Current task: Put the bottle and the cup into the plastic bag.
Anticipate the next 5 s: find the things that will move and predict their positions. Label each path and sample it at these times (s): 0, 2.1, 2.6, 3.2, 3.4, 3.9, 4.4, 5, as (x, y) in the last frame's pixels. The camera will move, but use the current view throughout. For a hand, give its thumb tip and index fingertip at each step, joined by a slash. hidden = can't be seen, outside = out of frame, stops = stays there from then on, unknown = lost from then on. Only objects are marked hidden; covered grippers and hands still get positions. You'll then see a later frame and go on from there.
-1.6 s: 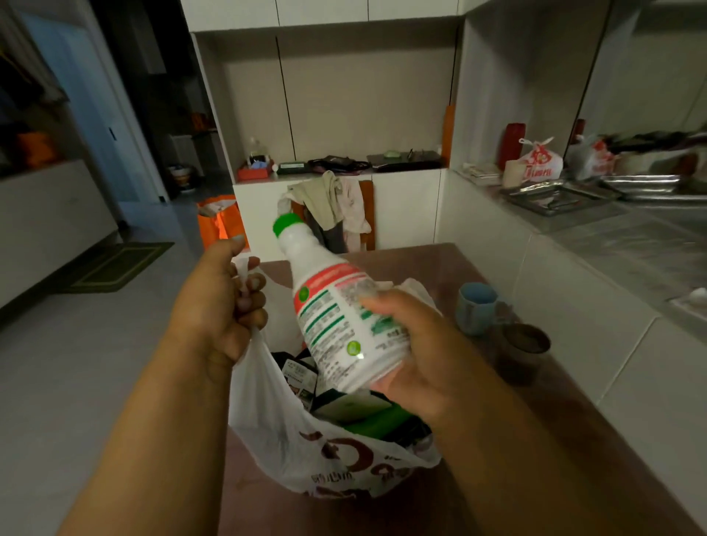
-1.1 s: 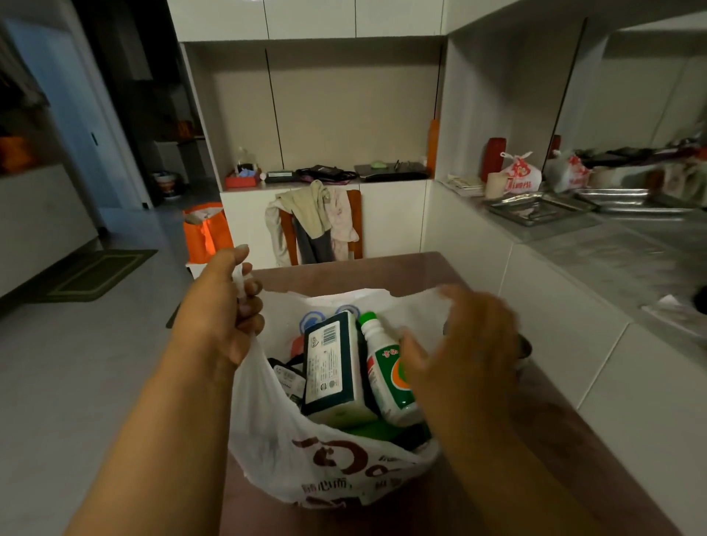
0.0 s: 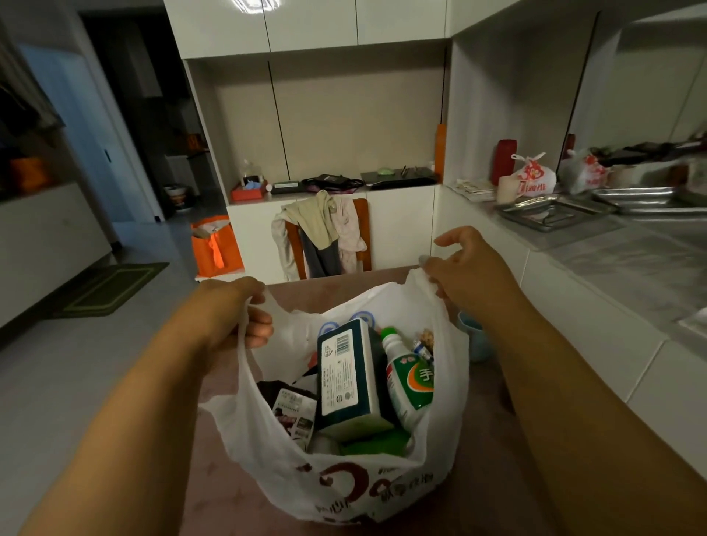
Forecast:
light blue cup: (475, 337) (300, 254) (292, 374) (308, 385) (308, 385) (308, 385) (308, 385) (310, 420)
clear mug with beige handle: hidden (374, 347) (369, 447) (368, 416) (381, 426) (361, 423) (352, 454) (399, 467)
white Dove plastic bag: (345, 437) (339, 456) (330, 450) (341, 452) (342, 454) (341, 472) (343, 482) (339, 480)
left hand: (261, 286)/(269, 303) (189, 258)/(238, 269) (193, 250)/(252, 270) (204, 256)/(252, 268) (203, 267)/(254, 279) (242, 304)/(269, 330) (203, 299)/(244, 305) (186, 309)/(229, 311)
right hand: (418, 253)/(435, 237) (374, 248)/(374, 241) (323, 389)/(318, 364) (377, 349)/(372, 353) (404, 373)/(405, 374) (380, 373)/(371, 371) (347, 481)/(340, 448) (310, 415)/(327, 409)

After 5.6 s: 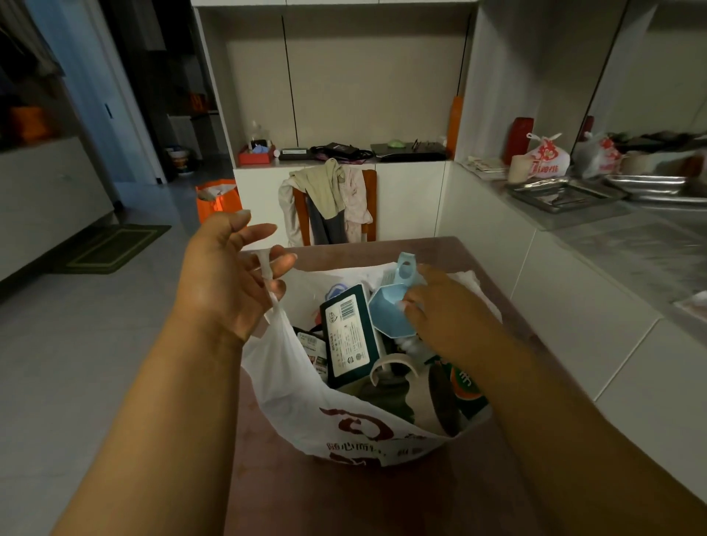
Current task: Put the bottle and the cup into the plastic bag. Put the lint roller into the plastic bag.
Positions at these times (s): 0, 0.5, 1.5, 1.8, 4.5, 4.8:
light blue cup: (395, 305) (456, 266) stops
white lint roller: hidden hidden hidden hidden (449, 175) (410, 272)
white Dove plastic bag: (359, 392) (364, 378) (401, 363) (402, 369) (414, 369) (411, 376)
left hand: (250, 219)/(281, 229) (262, 186)/(290, 199) (335, 195)/(335, 205) (331, 194)/(327, 201) (362, 258)/(376, 272) (334, 231)/(340, 226)
right hand: (401, 296)/(403, 295) (475, 226)/(482, 197) (467, 213)/(492, 201) (467, 221)/(510, 212) (449, 198)/(442, 205) (421, 289)/(419, 299)

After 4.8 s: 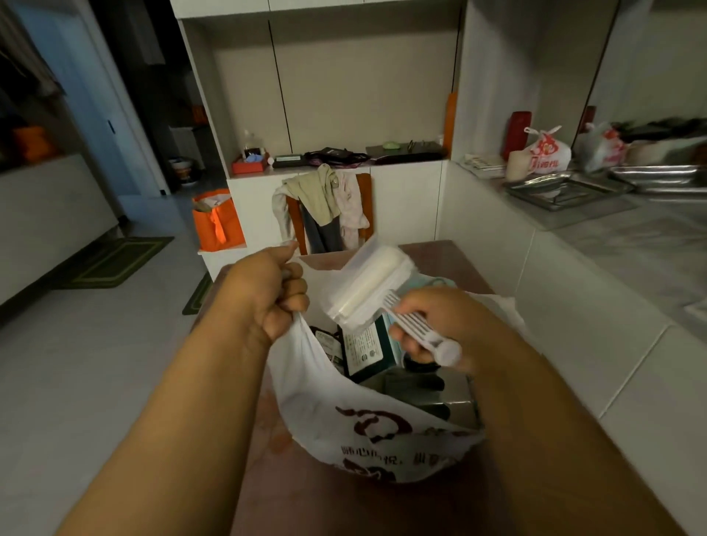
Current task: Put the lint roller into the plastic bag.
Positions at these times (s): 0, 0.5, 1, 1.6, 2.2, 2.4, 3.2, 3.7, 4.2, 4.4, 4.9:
white lint roller: (378, 293) (333, 256) stops
white Dove plastic bag: (381, 409) (386, 403) (369, 360) (363, 323) (367, 330) (369, 330) (367, 327) (366, 319) stops
left hand: (293, 252)/(302, 245) (307, 232)/(305, 244) (286, 211)/(287, 213) (288, 216)/(295, 217) (310, 241)/(289, 248) (302, 248)/(291, 262) (300, 232)/(292, 246) (282, 239)/(280, 247) (407, 320)/(400, 315) (399, 306)/(386, 314) (402, 318)/(396, 302)
right hand: (389, 313)/(385, 324) (487, 346)/(515, 296) (471, 184)/(451, 189) (420, 214)/(414, 220) (438, 244)/(453, 262) (453, 252)/(459, 261) (433, 220)/(444, 242) (468, 188)/(467, 203) (444, 196)/(438, 217) (439, 204)/(439, 223) (433, 223)/(448, 230)

